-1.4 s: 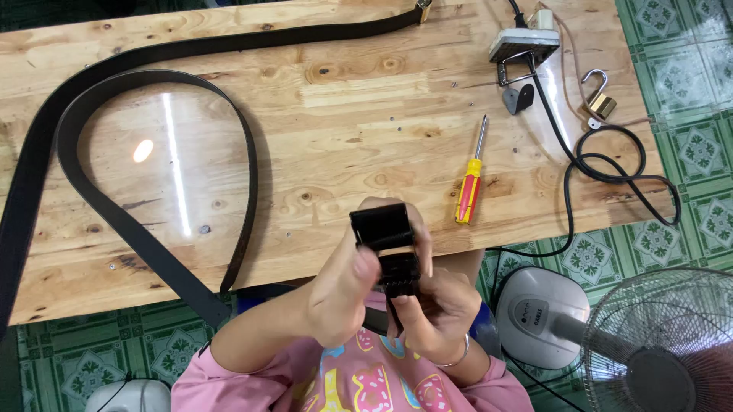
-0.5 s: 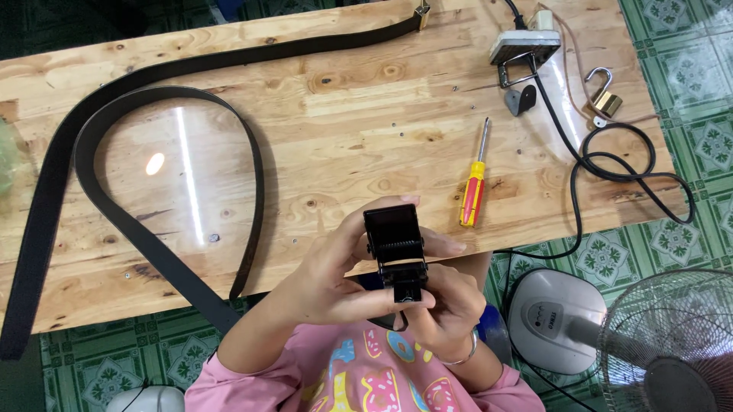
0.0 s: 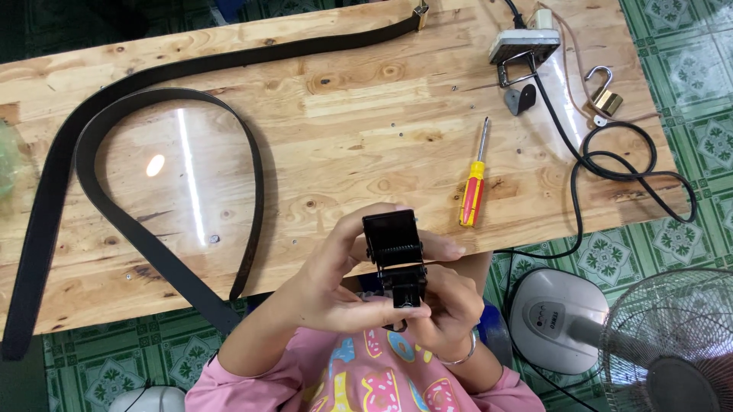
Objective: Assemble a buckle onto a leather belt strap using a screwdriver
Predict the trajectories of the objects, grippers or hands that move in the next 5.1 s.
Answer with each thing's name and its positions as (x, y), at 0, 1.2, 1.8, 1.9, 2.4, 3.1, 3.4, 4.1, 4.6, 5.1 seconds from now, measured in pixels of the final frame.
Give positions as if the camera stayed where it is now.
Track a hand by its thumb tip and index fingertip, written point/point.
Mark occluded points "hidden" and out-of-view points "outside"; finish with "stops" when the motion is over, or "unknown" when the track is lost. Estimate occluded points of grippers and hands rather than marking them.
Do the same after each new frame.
dark leather belt with black buckle: (397, 261) (390, 262) (394, 269) (394, 271) (397, 274) (406, 261) (405, 250) (370, 305) (277, 350) (106, 155)
left hand: (417, 320)/(403, 220) (400, 287)/(412, 221) (407, 333)/(404, 224) (415, 327)/(420, 235) (418, 319)/(438, 263) (403, 271)/(443, 239) (408, 281)/(437, 222) (319, 353)/(336, 330) outside unknown
right hand: (410, 302)/(407, 282) (404, 294)/(413, 302) (411, 303)/(427, 310) (410, 306)/(424, 308) (417, 305)/(417, 297) (405, 300)/(408, 300) (403, 293)/(414, 298) (545, 227)/(562, 219) (565, 214)/(580, 194) (436, 77)/(430, 79)

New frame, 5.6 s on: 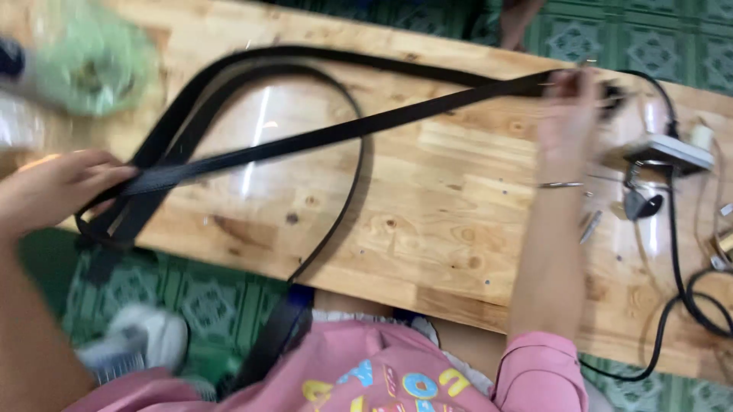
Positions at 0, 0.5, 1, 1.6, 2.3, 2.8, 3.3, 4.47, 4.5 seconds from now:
dark leather belt with black buckle: (246, 156) (170, 185) (183, 94) (203, 47) (206, 61) (211, 46) (280, 70) (260, 98) (260, 98)
black leather strap without buckle: (250, 71) (250, 71) (250, 71) (250, 71) (250, 71) (250, 71) (250, 71) (242, 88) (244, 87)
left hand: (146, 172)/(130, 197) (46, 258)/(56, 267) (85, 126)/(76, 153) (130, 87)/(120, 114) (115, 96)/(113, 125) (135, 99)/(131, 123) (144, 155)/(138, 165) (432, 245)/(443, 237) (433, 240)/(445, 231)
right hand: (582, 70)/(583, 72) (576, 41)/(574, 39) (546, 56)/(546, 55) (523, 71)/(527, 65) (541, 89)/(543, 80) (532, 99)/(536, 91) (519, 104)/(522, 105) (512, 283)/(515, 264) (494, 287)/(502, 263)

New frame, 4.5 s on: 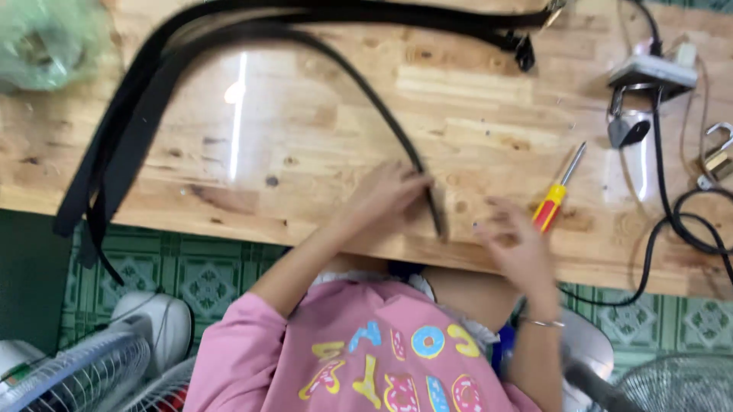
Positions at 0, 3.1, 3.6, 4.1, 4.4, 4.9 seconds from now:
black leather strap without buckle: (204, 44) (169, 6) (247, 126) (253, 131) (257, 138) (291, 136)
red and yellow screwdriver: (553, 198) (553, 198) (553, 198) (553, 198) (553, 198) (585, 203)
left hand: (419, 190)/(430, 179) (389, 246)/(391, 222) (403, 143)/(404, 127) (405, 143)/(407, 128) (396, 144)/(395, 129) (422, 141)/(430, 144)
right hand: (483, 228)/(490, 204) (324, 387)/(320, 366) (228, 361)/(217, 342) (242, 327)/(234, 312) (473, 185)/(488, 162) (538, 218)/(571, 202)

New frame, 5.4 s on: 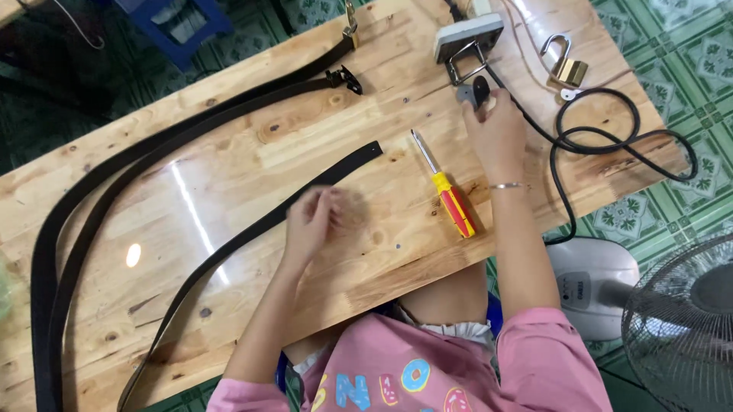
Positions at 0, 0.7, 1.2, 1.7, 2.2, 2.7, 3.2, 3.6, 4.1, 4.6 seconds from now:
black leather strap without buckle: (212, 262) (214, 240) (212, 248) (208, 260) (216, 251) (243, 247) (236, 259) (258, 257) (263, 251) (257, 245)
small folded leather tab: (474, 94) (372, 121) (383, 133) (380, 137) (374, 154) (400, 161) (392, 159) (383, 164) (383, 165) (377, 164)
tiny silver screw: (412, 101) (412, 101) (412, 101) (412, 101) (412, 101) (412, 101) (409, 104) (412, 105) (380, 131) (366, 150)
left hand: (332, 189)/(336, 191) (349, 155)/(346, 150) (350, 151)/(344, 150) (348, 150)/(344, 153) (354, 149)/(351, 142) (374, 161)/(375, 157) (366, 160)/(366, 153) (363, 171)/(364, 164) (363, 173)/(366, 174) (351, 164)/(359, 163)
right hand: (468, 106)/(491, 98) (367, 116)/(378, 107) (361, 126)/(364, 118) (359, 140)/(363, 125) (356, 147)/(358, 135) (414, 111)/(416, 94) (401, 105)/(398, 103) (404, 106)/(406, 105) (372, 130)/(372, 123) (360, 152)/(359, 134)

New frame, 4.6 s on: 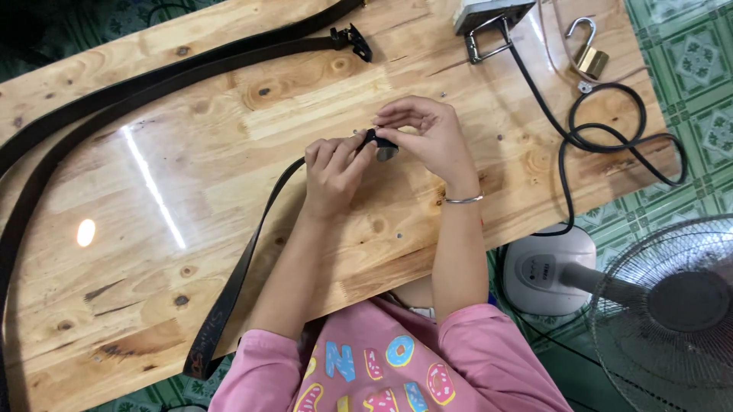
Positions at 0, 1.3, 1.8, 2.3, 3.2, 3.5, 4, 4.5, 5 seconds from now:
right hand: (376, 133)/(378, 112) (376, 142)/(372, 134) (379, 129)/(380, 122) (378, 133)/(376, 129) (374, 133)/(366, 115) (375, 134)/(366, 117) (377, 138)/(364, 116) (370, 142)/(369, 103) (371, 141)/(367, 111)

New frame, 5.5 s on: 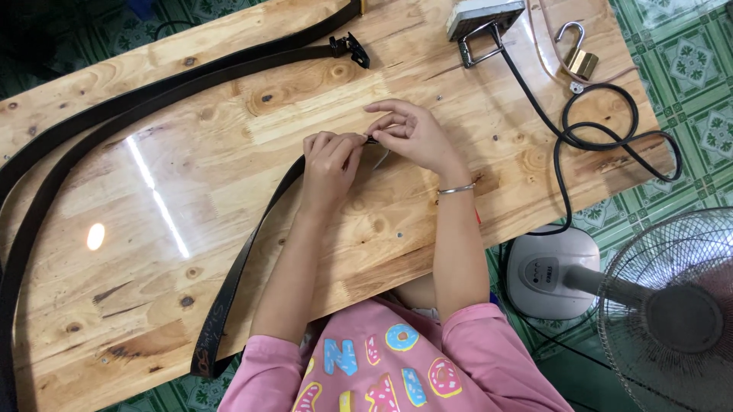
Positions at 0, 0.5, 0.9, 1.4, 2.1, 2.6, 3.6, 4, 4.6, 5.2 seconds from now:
black leather strap without buckle: (253, 237) (245, 240) (240, 239) (237, 241) (238, 240) (237, 242) (235, 242) (228, 242) (227, 238) (223, 251)
small folded leather tab: (380, 147) (381, 147) (380, 141) (377, 135) (383, 144) (378, 145) (373, 137) (391, 134) (390, 128) (369, 123)
left hand: (360, 143)/(365, 142) (361, 143)/(365, 135) (358, 138)/(359, 128) (358, 136)/(358, 128) (361, 139)/(366, 132) (359, 139)/(363, 138) (359, 139)/(365, 129) (357, 136)/(364, 126) (357, 134)/(357, 128) (353, 128)/(351, 120)
right hand: (374, 137)/(367, 104) (375, 146)/(368, 112) (375, 140)/(370, 111) (374, 129)/(378, 107) (374, 135)/(375, 113) (373, 137)/(372, 115) (371, 143)/(368, 111) (386, 135)/(378, 105) (380, 129)/(375, 102) (360, 126)/(358, 110)

